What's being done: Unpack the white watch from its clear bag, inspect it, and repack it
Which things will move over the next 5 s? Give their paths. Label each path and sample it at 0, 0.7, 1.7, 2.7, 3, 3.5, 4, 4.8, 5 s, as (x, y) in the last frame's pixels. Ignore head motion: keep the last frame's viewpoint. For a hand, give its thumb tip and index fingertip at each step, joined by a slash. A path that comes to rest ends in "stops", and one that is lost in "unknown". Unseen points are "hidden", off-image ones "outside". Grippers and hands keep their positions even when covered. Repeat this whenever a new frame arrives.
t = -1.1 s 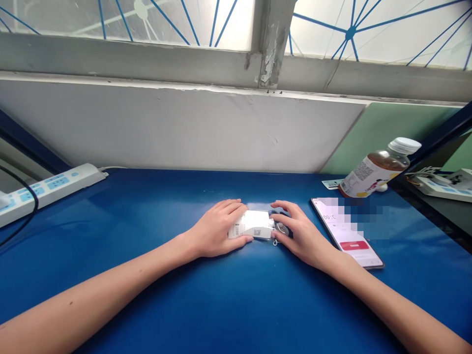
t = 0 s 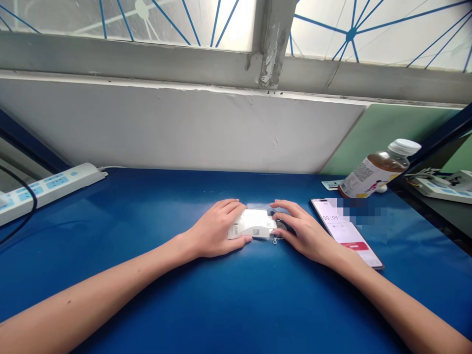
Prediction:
white wristwatch: hidden (272, 220) (279, 222) (287, 195) (279, 202) (268, 212) (249, 191) (252, 195) (253, 196)
clear bag with white card and round tag: (252, 223) (251, 220) (251, 223) (250, 223) (234, 213) stops
left hand: (249, 239)/(251, 212) (247, 236)/(249, 211) (248, 238)/(248, 209) (247, 237)/(245, 205) (244, 222)/(241, 188) (249, 224)/(259, 220) (263, 206)/(270, 221) (262, 210)/(267, 228) (263, 213)/(270, 233)
right hand: (275, 229)/(272, 225) (281, 227)/(278, 221) (277, 233)/(271, 215) (295, 206)/(293, 190) (290, 214)/(286, 197) (268, 219)/(264, 212) (250, 174)/(233, 182) (250, 181)/(233, 182) (253, 180)/(233, 180)

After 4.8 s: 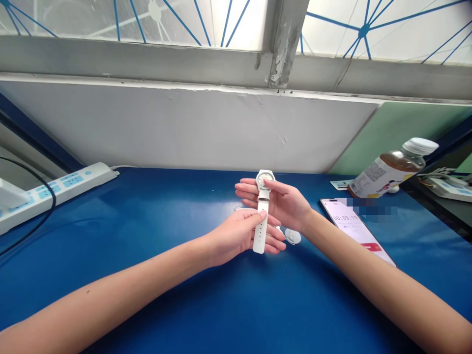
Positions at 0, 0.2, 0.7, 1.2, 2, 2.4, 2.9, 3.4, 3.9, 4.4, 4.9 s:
white wristwatch: (264, 194) (265, 194) (267, 193) (266, 192) (268, 191) (282, 178) (260, 187) (263, 192) stops
left hand: (275, 209)/(279, 226) (276, 212)/(282, 232) (275, 211)/(283, 228) (272, 208)/(280, 222) (278, 212)/(282, 227) (295, 238)/(292, 218) (274, 206)/(274, 205) (276, 212)/(279, 222) (275, 209)/(281, 229) (274, 209)/(281, 229) (272, 206)/(280, 220)
right hand: (261, 180)/(244, 181) (265, 178)/(245, 179) (273, 171)/(246, 176) (265, 167)/(255, 173) (262, 178)/(249, 173) (290, 155)/(270, 156) (264, 171)/(258, 172) (262, 172)/(250, 176) (274, 159)/(244, 174) (276, 157)/(246, 174) (268, 165)/(247, 173)

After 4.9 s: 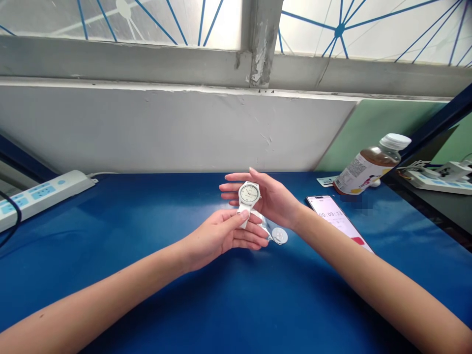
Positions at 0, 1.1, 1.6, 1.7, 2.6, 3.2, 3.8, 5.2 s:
white wristwatch: (248, 198) (263, 223) (273, 215) (273, 215) (267, 220) (263, 219) hidden hidden
clear bag with white card and round tag: (260, 221) (248, 225) (247, 223) (246, 223) (249, 224) (249, 223) (250, 220) (253, 221)
left hand: (254, 210)/(263, 224) (254, 239)/(258, 213) (245, 235)/(250, 214) (245, 235)/(250, 213) (246, 237)/(252, 216) (247, 235)/(253, 215) (247, 232)/(252, 213) (247, 237)/(254, 215)
right hand: (248, 168)/(228, 177) (285, 231)/(272, 222) (291, 221)/(282, 215) (292, 220)/(283, 215) (286, 230)/(265, 222) (287, 229)/(266, 220) (285, 243)/(265, 211) (278, 230)/(271, 210)

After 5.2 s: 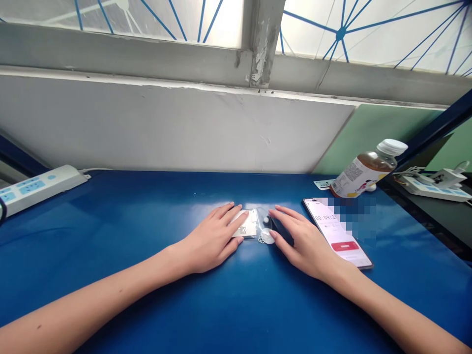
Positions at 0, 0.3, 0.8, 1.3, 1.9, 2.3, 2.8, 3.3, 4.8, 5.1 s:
clear bag with white card and round tag: (248, 223) (246, 224) (247, 226) (247, 226) (244, 225) (243, 225) (244, 226) (244, 227) (247, 236) (247, 236)
left hand: (241, 239)/(249, 216) (242, 240)/(249, 216) (242, 243)/(251, 217) (244, 244)/(250, 217) (244, 243)/(241, 210) (243, 243)/(241, 211) (244, 243)/(241, 210) (246, 241)/(245, 217) (246, 257)/(245, 210) (246, 259)/(243, 214)
right hand: (273, 233)/(267, 212) (267, 247)/(258, 221) (262, 252)/(251, 221) (263, 250)/(252, 219) (261, 260)/(250, 221) (260, 254)/(246, 223) (257, 255)/(249, 221) (265, 224)/(249, 215) (257, 220)/(252, 206) (253, 237)/(250, 206)

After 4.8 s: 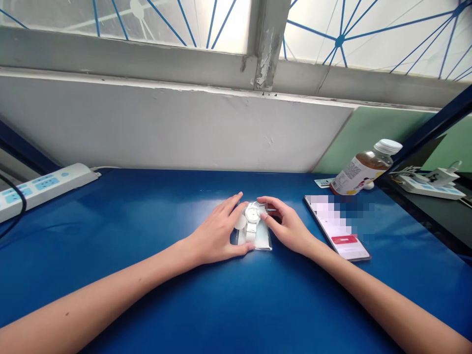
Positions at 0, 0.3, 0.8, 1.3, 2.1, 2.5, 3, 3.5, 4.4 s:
left hand: (252, 248)/(250, 205) (252, 250)/(249, 209) (249, 252)/(248, 209) (249, 253)/(243, 204) (248, 258)/(245, 207) (247, 255)/(244, 207) (247, 253)/(244, 205) (242, 236)/(246, 206) (242, 224)/(243, 212)
right hand: (262, 214)/(257, 201) (259, 230)/(255, 202) (266, 255)/(257, 203) (267, 257)/(259, 202) (269, 256)/(260, 203) (266, 250)/(261, 204) (265, 249)/(260, 203) (267, 221)/(267, 216) (270, 247)/(259, 209)

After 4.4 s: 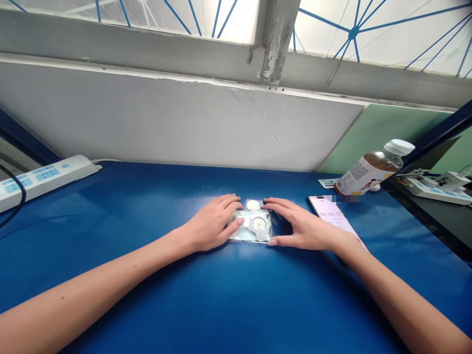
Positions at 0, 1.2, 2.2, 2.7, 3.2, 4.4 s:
left hand: (243, 222)/(244, 211) (247, 241)/(248, 211) (247, 238)/(248, 210) (247, 240)/(248, 211) stops

